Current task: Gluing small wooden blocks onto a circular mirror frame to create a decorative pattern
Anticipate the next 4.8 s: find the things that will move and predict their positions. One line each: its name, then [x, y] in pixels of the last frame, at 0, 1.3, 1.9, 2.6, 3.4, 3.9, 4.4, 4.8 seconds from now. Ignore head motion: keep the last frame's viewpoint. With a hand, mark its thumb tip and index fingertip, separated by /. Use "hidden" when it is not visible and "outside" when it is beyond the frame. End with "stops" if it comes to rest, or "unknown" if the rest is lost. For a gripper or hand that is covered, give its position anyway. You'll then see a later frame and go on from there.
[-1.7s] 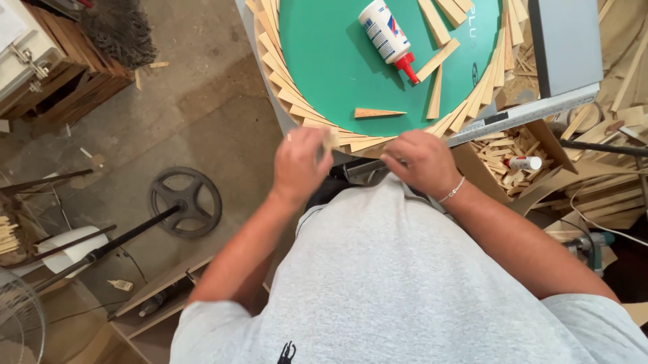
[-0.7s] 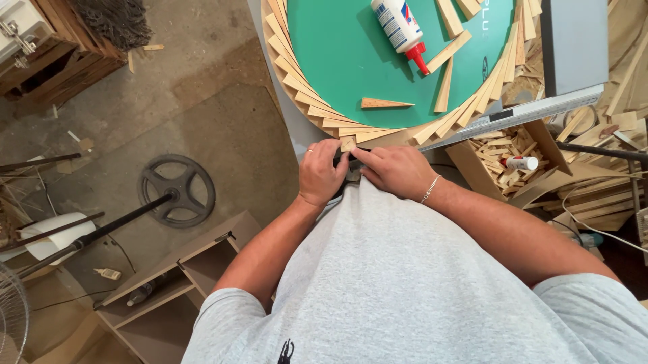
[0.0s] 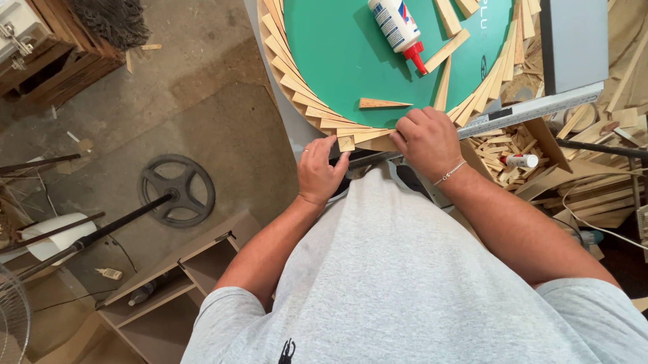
small square wooden block: [346, 143] [346, 143] [341, 143] [350, 65] [338, 55] stops
left hand: [347, 152]/[336, 138] [350, 153]/[336, 137] [336, 146]/[329, 143] [349, 67]/[339, 71] [238, 51]/[284, 66] [276, 86]/[256, 79] [336, 123]/[330, 118] [360, 179]/[371, 150]
right hand: [393, 129]/[406, 133] [370, 151]/[367, 141] [393, 162]/[391, 145] [558, 9]/[537, 19] [553, 39]/[527, 54] [535, 86]/[522, 90] [413, 169]/[415, 140] [391, 186]/[387, 151]

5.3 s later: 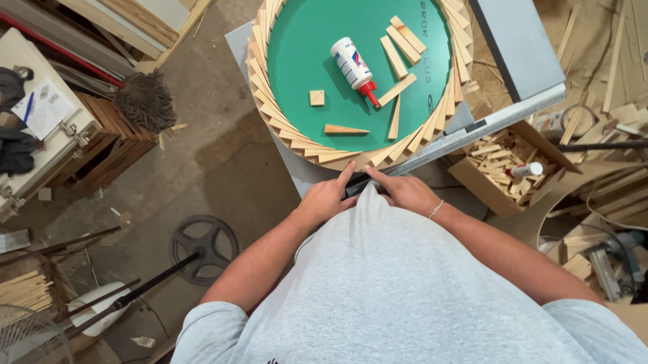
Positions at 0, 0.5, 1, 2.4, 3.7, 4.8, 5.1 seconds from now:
white glue bottle with red nozzle: [353, 67] [353, 67] [353, 67] [353, 136] [378, 58] [348, 62] [348, 62]
thin pale wooden wedge: [386, 155] [386, 155] [388, 151] [313, 146] [325, 151] [353, 163] [346, 159]
left hand: [356, 203]/[353, 161] [368, 193]/[354, 160] [376, 167]/[366, 160] [305, 158]/[315, 155] [319, 168]/[322, 163] [332, 173]/[332, 166] [330, 176]/[325, 168]
right hand: [381, 197]/[368, 165] [386, 198]/[370, 166] [396, 195]/[385, 183] [342, 149]/[357, 115] [359, 45]/[377, 46] [367, 162]/[369, 157] [366, 150]/[373, 153]

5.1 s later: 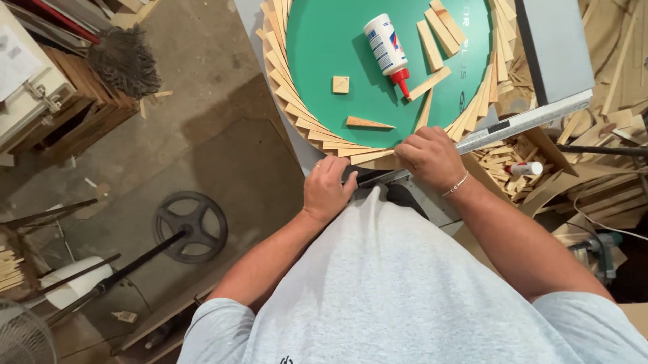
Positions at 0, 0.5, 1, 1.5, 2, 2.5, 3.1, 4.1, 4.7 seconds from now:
small square wooden block: [341, 84] [341, 84] [341, 91] [356, 184] [343, 171] [345, 161] stops
left hand: [352, 173]/[348, 166] [341, 125]/[335, 119] [329, 101]/[334, 89] [358, 193]/[353, 173] [338, 176]/[338, 174] [340, 165]/[340, 166] stops
right hand: [397, 150]/[403, 153] [398, 147]/[403, 146] [400, 149]/[406, 152] [355, 195]/[362, 197] [365, 177]/[370, 166] [383, 159]/[389, 144] [384, 153]/[395, 150] [366, 182]/[362, 161] [367, 180]/[362, 161]

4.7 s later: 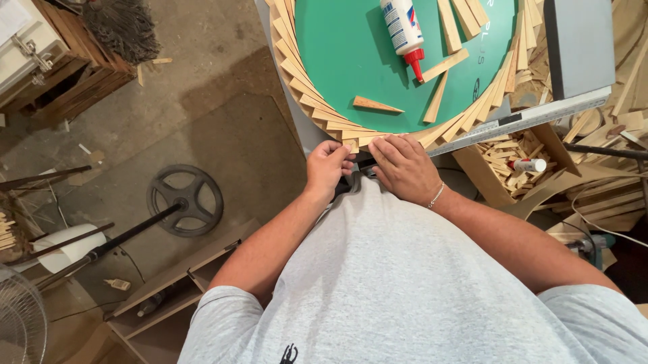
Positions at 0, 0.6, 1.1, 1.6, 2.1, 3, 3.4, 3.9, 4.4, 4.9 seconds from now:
white glue bottle with red nozzle: [403, 28] [403, 28] [403, 28] [403, 28] [403, 28] [403, 28] [403, 28] [401, 14] [461, 144] [439, 179]
small square wooden block: [350, 145] [350, 145] [342, 148] [365, 68] [351, 47] stops
thin pale wooden wedge: [376, 139] [375, 138] [342, 121] stops
thin pale wooden wedge: [435, 134] [435, 134] [435, 134] [435, 134] [435, 134] [435, 134] [435, 134] [398, 140] [355, 139] [370, 152]
left hand: [347, 147]/[346, 149] [347, 146]/[345, 148] [338, 150]/[337, 151] [362, 67]/[355, 70] [277, 92]/[295, 100] [269, 36]/[282, 48] [362, 121]/[357, 115] [377, 148]/[372, 148] [343, 153]/[346, 159] [354, 158]/[360, 169]
right hand: [372, 166]/[369, 146] [373, 162]/[368, 144] [376, 163]/[372, 145] [475, 107]/[485, 91] outside/[545, 4] [581, 29]/[581, 63] [409, 39]/outside [388, 5]/[407, 2] [442, 170]/[478, 115] [418, 198]/[468, 156]

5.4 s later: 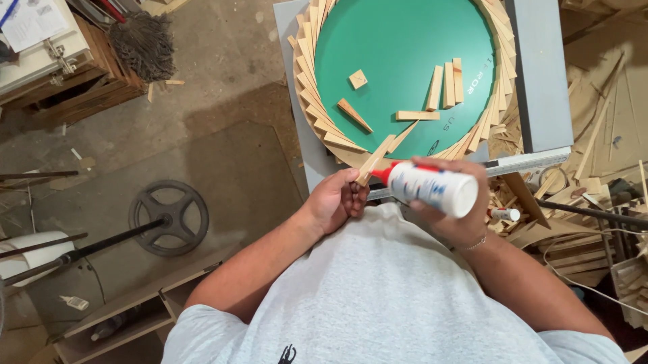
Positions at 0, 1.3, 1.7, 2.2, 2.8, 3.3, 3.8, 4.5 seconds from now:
white glue bottle with red nozzle: [428, 187] [394, 64] [402, 62] stops
small square wooden block: [357, 79] [357, 79] [357, 79] [357, 79] [359, 78] [384, 134] [333, 168] [329, 149]
thin pale wooden wedge: [375, 160] [353, 168] [360, 157] [356, 150] stops
left hand: [357, 172]/[362, 182] [334, 178]/[333, 170] [342, 164]/[341, 154] [337, 160]/[333, 152] [361, 92]/[348, 80] [382, 148]/[378, 126] [327, 172]/[328, 170] [325, 150]/[325, 154]
right hand: [407, 205]/[444, 165] [382, 81]/[400, 48] [377, 162]/[385, 157] [377, 151]/[388, 159] [378, 154]/[390, 157] [388, 137]/[382, 134] [358, 171]/[364, 159] [376, 155]/[386, 159]

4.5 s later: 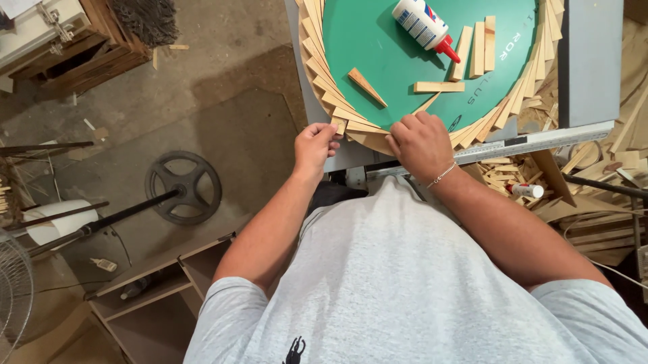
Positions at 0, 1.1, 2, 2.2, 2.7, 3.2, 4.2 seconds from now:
small square wooden block: [338, 125] [338, 125] [337, 124] [338, 125] [337, 124] [323, 123] [399, 76]
left hand: [334, 126]/[334, 130] [336, 126]/[330, 117] [336, 125]/[331, 115] [336, 125]/[331, 115] [335, 124]/[330, 116] [318, 122]/[314, 117] [392, 72]/[381, 74]
right hand: [390, 133]/[401, 138] [368, 169]/[366, 161] [361, 161]/[357, 139] [361, 157]/[359, 139] [358, 156]/[365, 148] [362, 156]/[373, 155] [465, 153]/[465, 151]

